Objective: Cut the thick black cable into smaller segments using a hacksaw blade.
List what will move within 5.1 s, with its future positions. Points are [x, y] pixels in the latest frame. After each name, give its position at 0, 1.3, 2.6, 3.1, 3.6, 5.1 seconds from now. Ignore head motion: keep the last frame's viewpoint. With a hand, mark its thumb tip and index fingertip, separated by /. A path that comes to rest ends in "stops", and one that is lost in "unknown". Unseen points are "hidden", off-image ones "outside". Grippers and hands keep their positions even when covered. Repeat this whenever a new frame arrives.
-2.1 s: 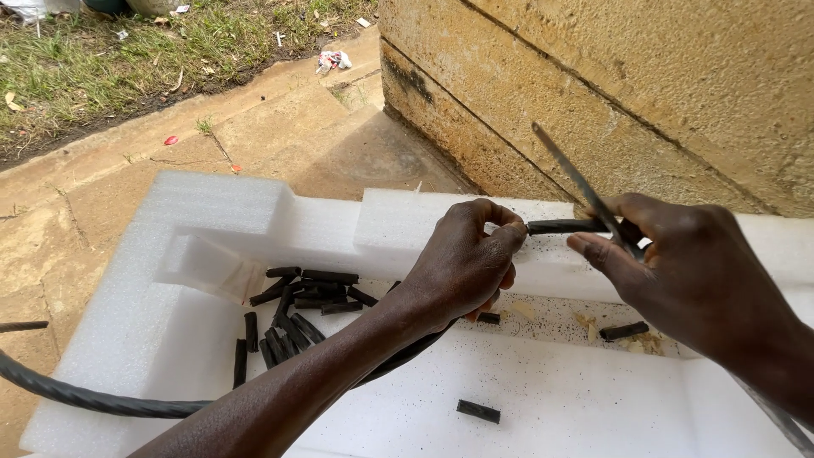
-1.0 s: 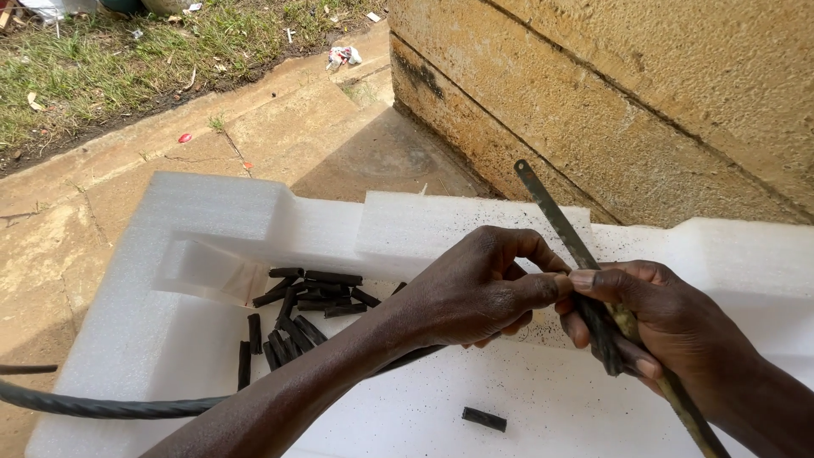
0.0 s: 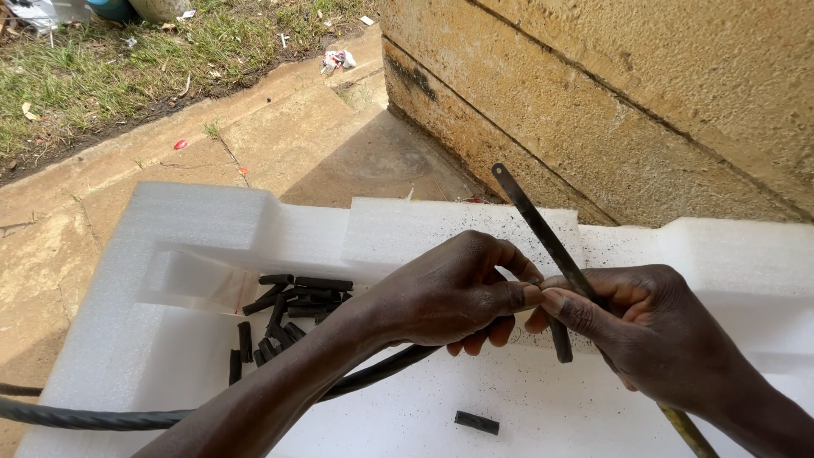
hacksaw blade: [598, 312] [526, 334] [524, 323] [551, 311] [525, 312] [511, 305]
long thick black cable: [184, 417] [255, 448] [256, 377] [257, 390] [103, 442] [36, 444]
short black cable segment: [560, 333] hidden hidden [511, 315] [533, 301] [508, 270]
left hand: [543, 292]/[533, 322] [502, 334]/[472, 331] [504, 322]/[482, 308] [492, 309]/[478, 303] [493, 284]/[484, 339] [518, 322]/[513, 351]
right hand: [545, 293]/[528, 319] [534, 349]/[515, 362] [537, 337]/[523, 369] [567, 332]/[531, 356] [541, 339]/[519, 351] [527, 343]/[550, 369]

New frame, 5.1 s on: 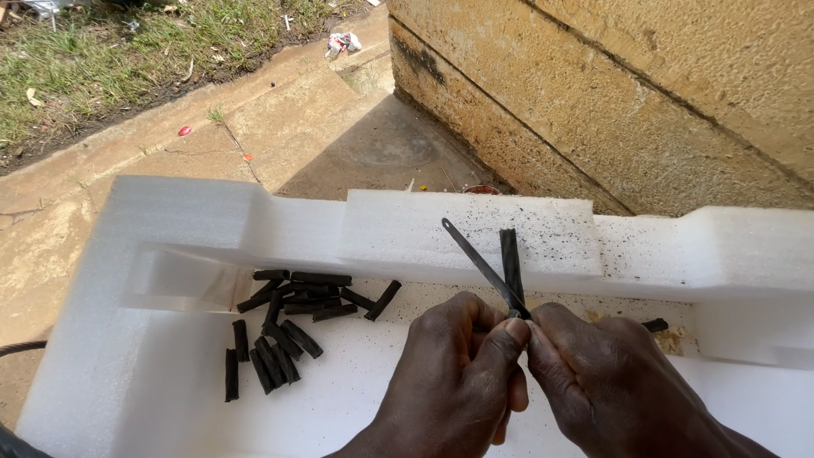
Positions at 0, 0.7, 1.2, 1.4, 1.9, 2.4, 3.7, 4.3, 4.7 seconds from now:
hacksaw blade: [514, 303] [564, 309] [571, 318] [585, 322] [547, 331] [536, 320] [696, 262] [680, 278] [590, 225]
long thick black cable: [19, 448] [461, 376] [458, 379] [465, 381] [511, 318] [518, 320] [254, 383] [305, 300] [295, 302]
short black cable segment: [511, 267] [540, 306] [558, 305] [550, 318] [560, 301] [569, 285] hidden hidden hidden
left hand: [521, 322]/[514, 352] [505, 309]/[501, 343] [505, 307]/[511, 339] [519, 313]/[523, 348] [515, 318]/[506, 343] [532, 328]/[522, 353] [550, 285]/[554, 286] [504, 265]/[520, 235] [508, 251]/[527, 230]
right hand: [530, 342]/[552, 369] [572, 344]/[546, 346] [575, 350]/[548, 334] [557, 354]/[551, 288] [571, 363]/[550, 383] [552, 358]/[560, 387] [624, 222]/[600, 214] [638, 209]/[635, 239] [600, 245]/[574, 189]

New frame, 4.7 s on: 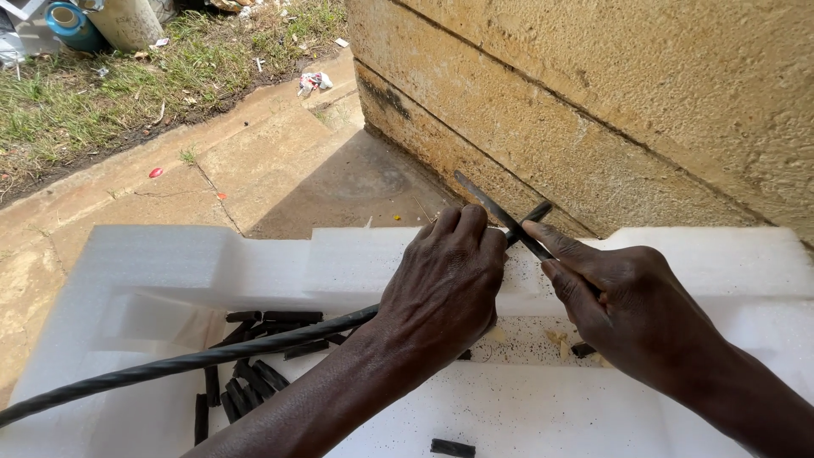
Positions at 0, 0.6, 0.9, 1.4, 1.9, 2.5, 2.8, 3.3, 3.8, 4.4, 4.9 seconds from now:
hacksaw blade: [541, 252] [534, 248] [505, 229] [505, 231] [502, 218] [502, 223] [551, 263] [733, 287] [692, 292] [655, 297] [635, 270]
long thick black cable: [267, 345] [254, 339] [250, 334] [254, 326] [263, 326] [270, 321] [265, 321] [264, 329] [265, 323] [276, 319] [264, 320]
left hand: [471, 280]/[487, 259] [472, 271]/[489, 248] [473, 266]/[488, 242] [472, 268]/[486, 240] [485, 262]/[497, 239] [475, 261]/[486, 248] [497, 252]/[490, 244] [500, 251]/[487, 245] [499, 247]/[489, 243] [503, 245]/[493, 245] [508, 242]/[498, 241]
right hand: [551, 270]/[524, 219] [584, 301]/[542, 242] [542, 270]/[504, 223] [532, 256]/[492, 225] [538, 257]/[503, 219] [521, 253]/[489, 218] [589, 318]/[555, 255] [731, 239]/[698, 199] unknown

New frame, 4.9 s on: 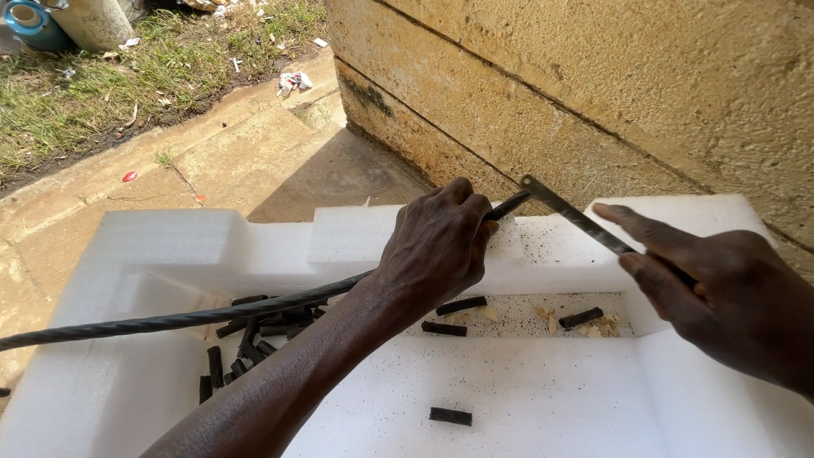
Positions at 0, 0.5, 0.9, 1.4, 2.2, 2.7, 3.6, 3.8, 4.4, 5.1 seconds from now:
hacksaw blade: [610, 242] [542, 234] [575, 261] [524, 232] [568, 280] [571, 287] [587, 286] [584, 289] [584, 299] [586, 305]
long thick black cable: [254, 308] [243, 313] [248, 322] [255, 325] [250, 321] [246, 320] [253, 317] stops
left hand: [492, 222]/[483, 223] [479, 222]/[480, 229] [477, 243]/[481, 235] [483, 246]/[487, 236] [479, 244]/[487, 234] [483, 236]/[485, 228] [493, 224]/[479, 228] [491, 222]/[477, 224] [481, 236]/[486, 224] [475, 234]/[482, 220]
right hand: [636, 262]/[602, 199] [543, 240]/[502, 200] [543, 243]/[499, 217] [567, 276]/[522, 226] [549, 261]/[510, 217] [525, 240]/[503, 195] [540, 243]/[508, 194] [536, 244]/[506, 201] [558, 269]/[518, 217] [557, 273]/[521, 220]

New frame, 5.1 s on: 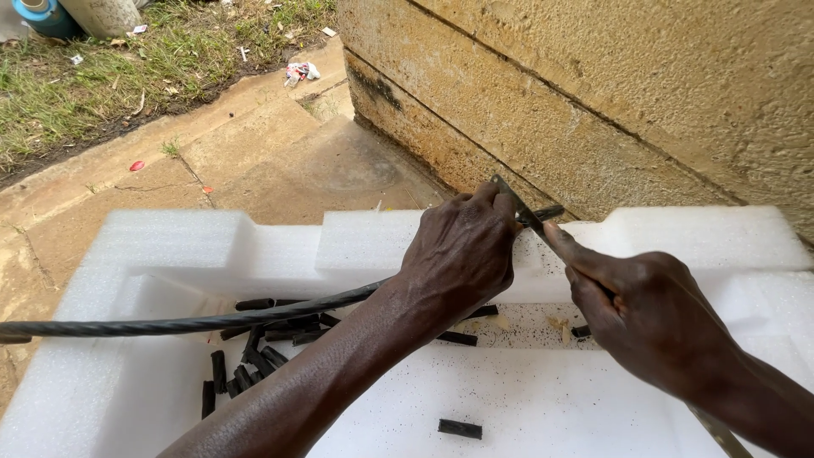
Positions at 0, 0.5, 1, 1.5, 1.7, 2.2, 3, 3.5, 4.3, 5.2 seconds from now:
hacksaw blade: [610, 312] [584, 283] [605, 308] [566, 256] [590, 296] [591, 303] [585, 298] [594, 311] [640, 295] [594, 293]
left hand: [495, 234]/[502, 220] [505, 238]/[502, 226] [504, 234]/[510, 226] [501, 239]/[508, 230] [503, 245]/[506, 230] [503, 237]/[508, 227] [495, 240]/[509, 218] [496, 240]/[509, 229] [524, 232]/[508, 232] [493, 231]/[501, 224]
right hand: [581, 278]/[544, 221] [542, 231]/[513, 203] [576, 276]/[542, 223] [597, 300]/[559, 238] [539, 237]/[507, 209] [559, 266]/[529, 209] [583, 301]/[548, 233] [571, 280]/[533, 219] [589, 243]/[571, 188] [585, 286]/[544, 227]

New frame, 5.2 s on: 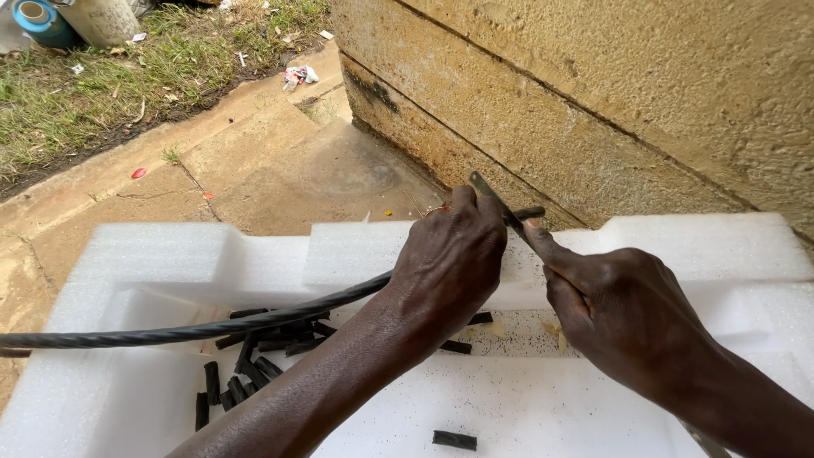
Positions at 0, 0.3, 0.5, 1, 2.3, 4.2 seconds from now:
hacksaw blade: [572, 286] [551, 273] [575, 300] [576, 299] [582, 304] [701, 176]
left hand: [474, 228]/[482, 220] [487, 234]/[490, 233] [483, 242]/[487, 234] [502, 239]/[510, 220] [483, 241]/[489, 244] [494, 238]/[492, 234]
right hand: [564, 280]/[523, 222] [554, 288]/[515, 227] [528, 251]/[494, 224] [528, 256]/[494, 208] [521, 244]/[490, 224] [746, 235]/[754, 240]

